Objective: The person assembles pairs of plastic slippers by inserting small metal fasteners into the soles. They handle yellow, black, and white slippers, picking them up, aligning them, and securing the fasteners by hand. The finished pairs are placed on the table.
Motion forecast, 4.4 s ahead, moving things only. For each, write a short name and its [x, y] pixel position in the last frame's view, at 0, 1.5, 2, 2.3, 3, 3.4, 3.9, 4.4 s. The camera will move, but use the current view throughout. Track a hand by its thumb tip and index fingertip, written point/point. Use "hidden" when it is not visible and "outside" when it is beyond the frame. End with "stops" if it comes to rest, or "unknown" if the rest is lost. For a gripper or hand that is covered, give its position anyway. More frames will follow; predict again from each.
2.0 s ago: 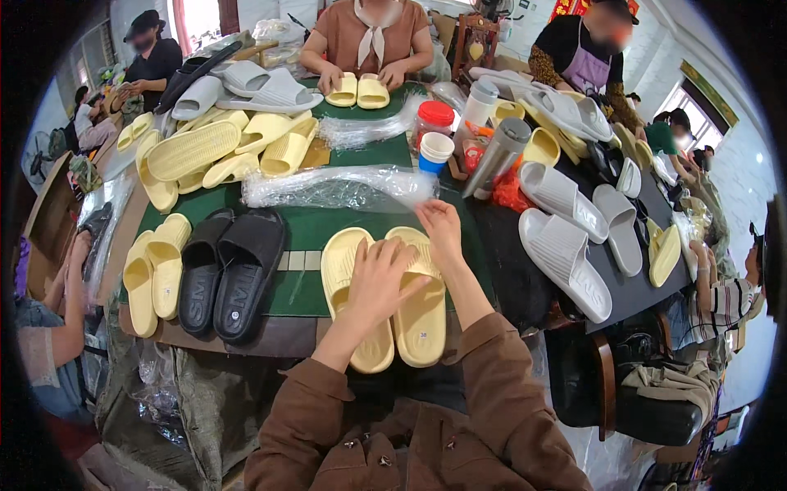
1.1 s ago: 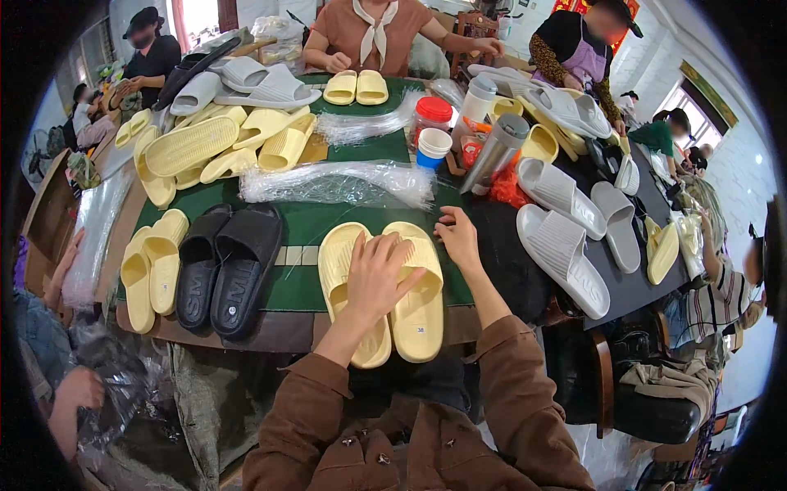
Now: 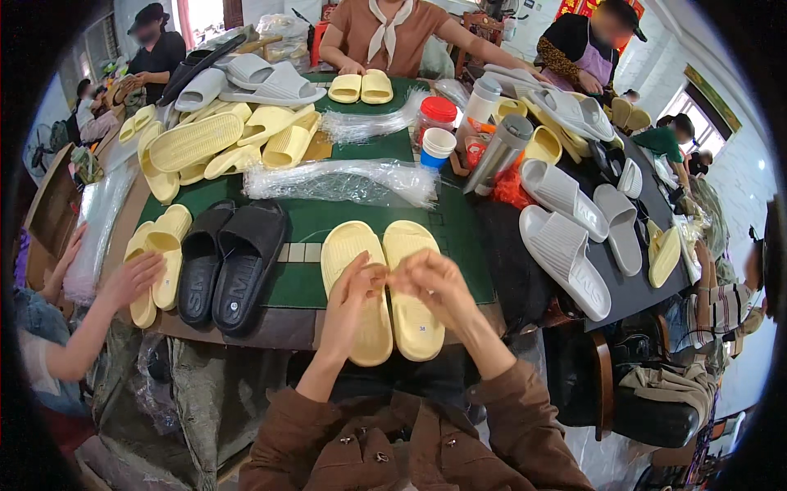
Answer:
thin clear plastic tie: [389, 277] [409, 379] [396, 366] [393, 338] hidden hidden [384, 213] [376, 219]
left hand: [368, 272]/[370, 254] [366, 355]/[374, 339] [369, 318]/[370, 311] [373, 299]/[358, 276] [403, 298]/[379, 266] [400, 284]/[380, 265] stops
right hand: [416, 269]/[408, 265] [447, 327]/[447, 319] [428, 313]/[423, 307] [414, 295]/[417, 274] [399, 270]/[399, 277] [409, 284]/[407, 279] [381, 202]/[385, 202] [374, 212]/[374, 209]

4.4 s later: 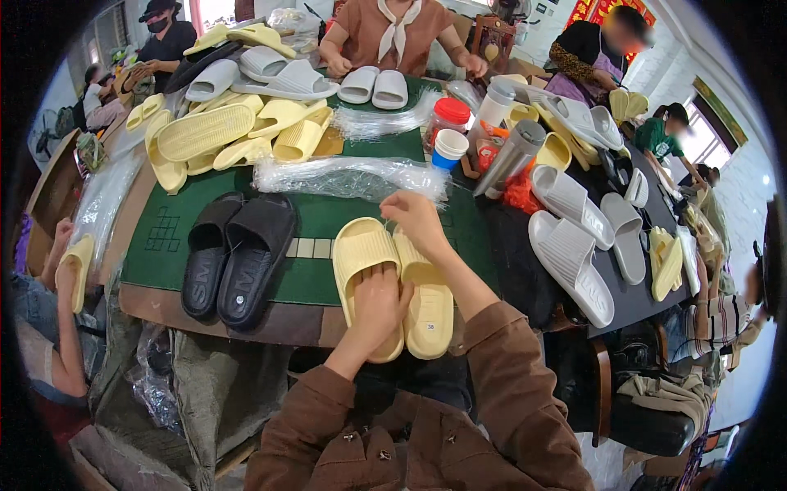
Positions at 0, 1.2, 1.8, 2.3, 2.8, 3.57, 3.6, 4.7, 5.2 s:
yellow slipper: [368, 280] [372, 296] [372, 296] [372, 296] [372, 296] [372, 296] [372, 296] [334, 264] [207, 252]
yellow slipper with size sticker: [425, 290] [425, 290] [425, 290] [425, 290] [425, 290] [425, 290] [425, 290] [394, 278] [252, 257]
light gray slipper: [569, 266] [569, 266] [569, 266] [569, 266] [569, 266] [563, 262] [563, 262] [488, 298] [412, 286]
light gray slipper with size sticker: [573, 205] [573, 205] [573, 205] [573, 205] [573, 205] [569, 200] [569, 200] [500, 244] [458, 267]
pair of black slippers: [237, 258] [237, 258] [237, 258] [237, 258] [237, 258] [237, 258] [237, 258] [237, 258] [155, 267]
thin clear plastic tie: [387, 217] [392, 220] [393, 219] [394, 214] [409, 214] hidden hidden hidden hidden
left hand: [409, 283]/[391, 269] [386, 215]/[384, 214] [388, 218]/[387, 215] [386, 221]/[386, 217] [377, 212]/[379, 209] [377, 217]/[376, 215] [378, 217]/[378, 215] [371, 282]/[373, 261] [228, 262]/[230, 246]
right hand: [387, 210]/[386, 206] [401, 214]/[394, 209] [401, 214]/[396, 209] [406, 212]/[399, 205] [481, 200]/[475, 198] [590, 247]/[595, 228] [589, 241]/[592, 222] [509, 270]/[504, 242] [446, 267]/[447, 254]

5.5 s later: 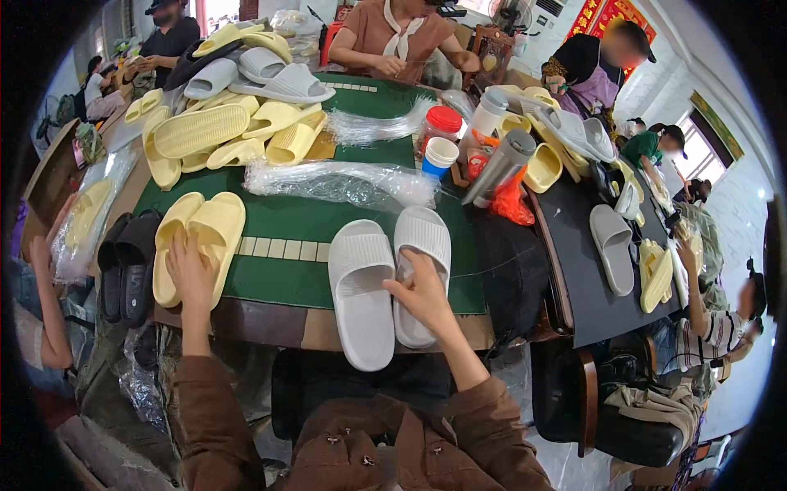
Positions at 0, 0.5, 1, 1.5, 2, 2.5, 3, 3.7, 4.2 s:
light gray slipper: [363, 292] [366, 293] [340, 291] [354, 294] stops
light gray slipper with size sticker: [422, 273] [418, 276] [397, 295] [413, 300] [413, 300] [413, 300] [413, 300] [413, 292] [413, 293]
thin clear plastic tie: [486, 268] [464, 259] [434, 247] [396, 233] [355, 394] [370, 395] [384, 369] hidden hidden
left hand: [195, 255]/[193, 234] [352, 279]/[352, 251] [329, 274]/[328, 244] [342, 283]/[337, 255] [356, 293]/[370, 277] [332, 332]/[348, 310] [354, 311]/[353, 282] [400, 313]/[367, 263] [394, 290]/[372, 269]
right hand: [391, 282]/[402, 255] [431, 252]/[439, 231] [420, 274]/[420, 251] [408, 246]/[393, 234] [361, 409]/[344, 404] [431, 348]/[420, 330] [425, 313]/[417, 301] [394, 271]/[396, 278] [396, 272]/[396, 283]

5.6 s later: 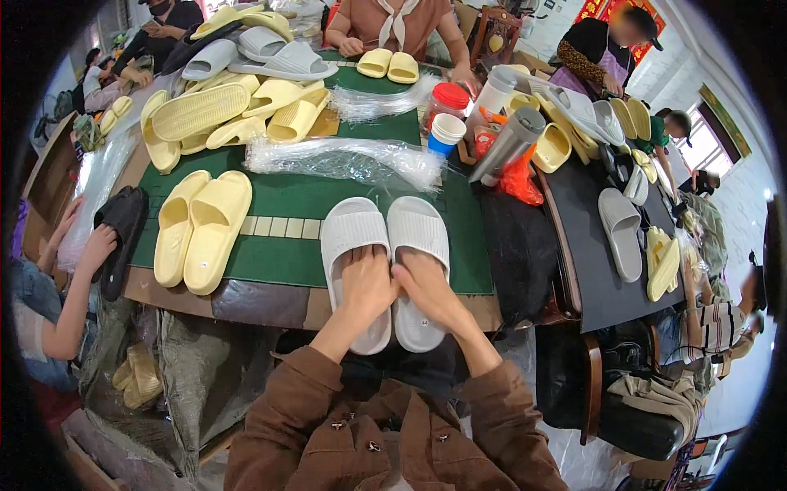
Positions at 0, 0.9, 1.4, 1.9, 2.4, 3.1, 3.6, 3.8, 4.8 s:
thin clear plastic tie: hidden [384, 188] [377, 201] [388, 199] [393, 190] [387, 193] [387, 194] [387, 193] [407, 207]
left hand: [398, 270]/[377, 246] [402, 270]/[379, 257] [403, 270]/[380, 252] [404, 268]/[385, 257] [393, 198]/[389, 191] [382, 194]/[380, 194] [384, 195]/[383, 195] [385, 198]/[385, 195] [368, 199]/[374, 191]
right hand: [397, 269]/[399, 256] [393, 174]/[394, 167] [376, 198]/[384, 200] [391, 188]/[392, 198] [399, 187]/[401, 199] [401, 198]/[393, 192] [394, 200]/[387, 190] [393, 198]/[385, 190] [483, 191]/[467, 201]

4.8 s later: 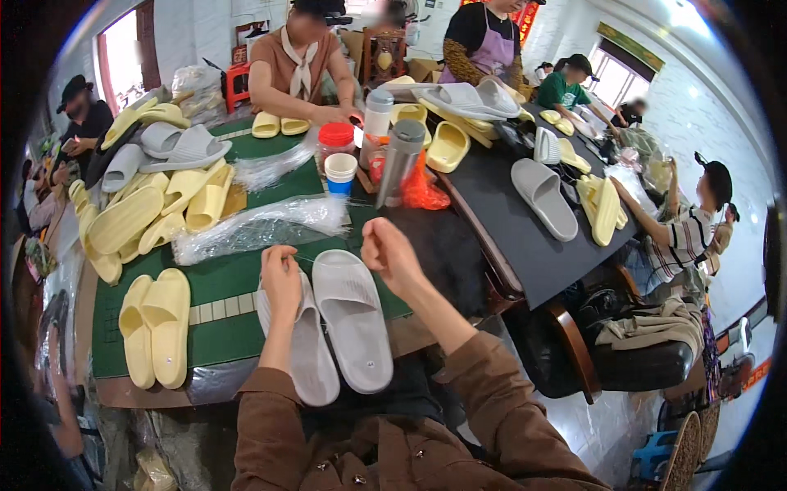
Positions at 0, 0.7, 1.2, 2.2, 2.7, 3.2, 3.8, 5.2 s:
light gray slipper: [304, 338] [304, 338] [304, 338] [304, 338] [304, 338] [297, 320] [258, 325] [152, 331]
light gray slipper with size sticker: [353, 319] [353, 319] [353, 319] [353, 319] [353, 319] [355, 313] [316, 316] [191, 326]
gray slipper: [544, 198] [546, 199] [516, 241] [500, 218] [505, 246] [503, 246] [502, 246] [307, 308]
gray slipper with size sticker: [546, 145] [546, 145] [546, 145] [495, 180] [524, 220] [522, 217] [521, 220] [353, 284]
left hand: [288, 259]/[291, 250] [291, 262]/[295, 254] [294, 260]/[297, 254] [302, 258]/[305, 255] [321, 286]/[319, 268] [359, 328]/[349, 298] [294, 331]/[289, 313] [299, 325]/[290, 292]
right hand: [383, 217]/[371, 231] [522, 189]/[521, 191] [532, 255]/[521, 264] [509, 199]/[512, 179] [522, 227]/[531, 227] [521, 227]/[527, 220] [522, 228]/[527, 222] [389, 265]/[375, 249]

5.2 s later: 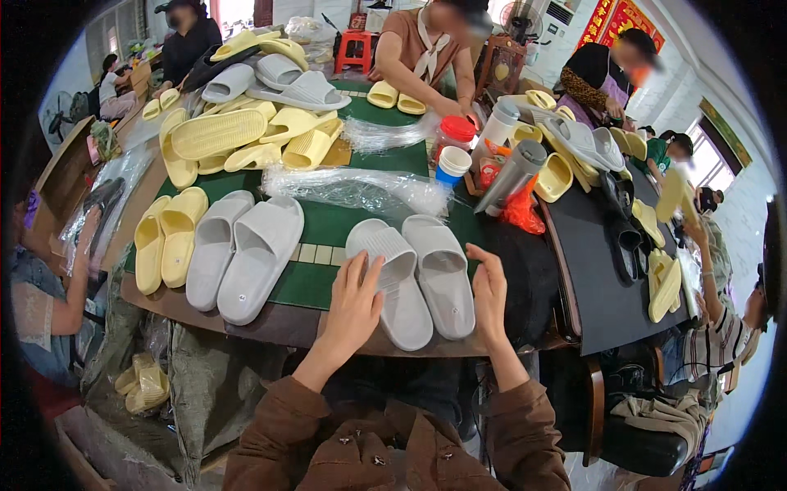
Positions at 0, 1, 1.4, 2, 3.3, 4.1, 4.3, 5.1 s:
gray slipper: [389, 281] [366, 288] [368, 287] [371, 288] stops
gray slipper with size sticker: [440, 274] [424, 294] stops
bundle of clear plastic ties: [357, 190] [357, 190] [357, 190] [357, 190] [386, 202] [395, 205] stops
thin clear plastic tie: hidden hidden hidden hidden [455, 231] [375, 361] [392, 370] [389, 383]
left hand: [372, 294]/[378, 260] [359, 289]/[362, 255] [356, 287]/[362, 254] [368, 292]/[367, 257] [371, 296]/[370, 263] [334, 275]/[347, 263] [350, 305]/[368, 301] [375, 326]/[386, 315]
right hand: [476, 269]/[469, 249] [555, 144]/[525, 116] [510, 173]/[502, 166] [437, 213]/[430, 209] [454, 232]/[449, 221] [407, 362]/[392, 364] [439, 324]/[424, 322] [421, 298]/[413, 286]

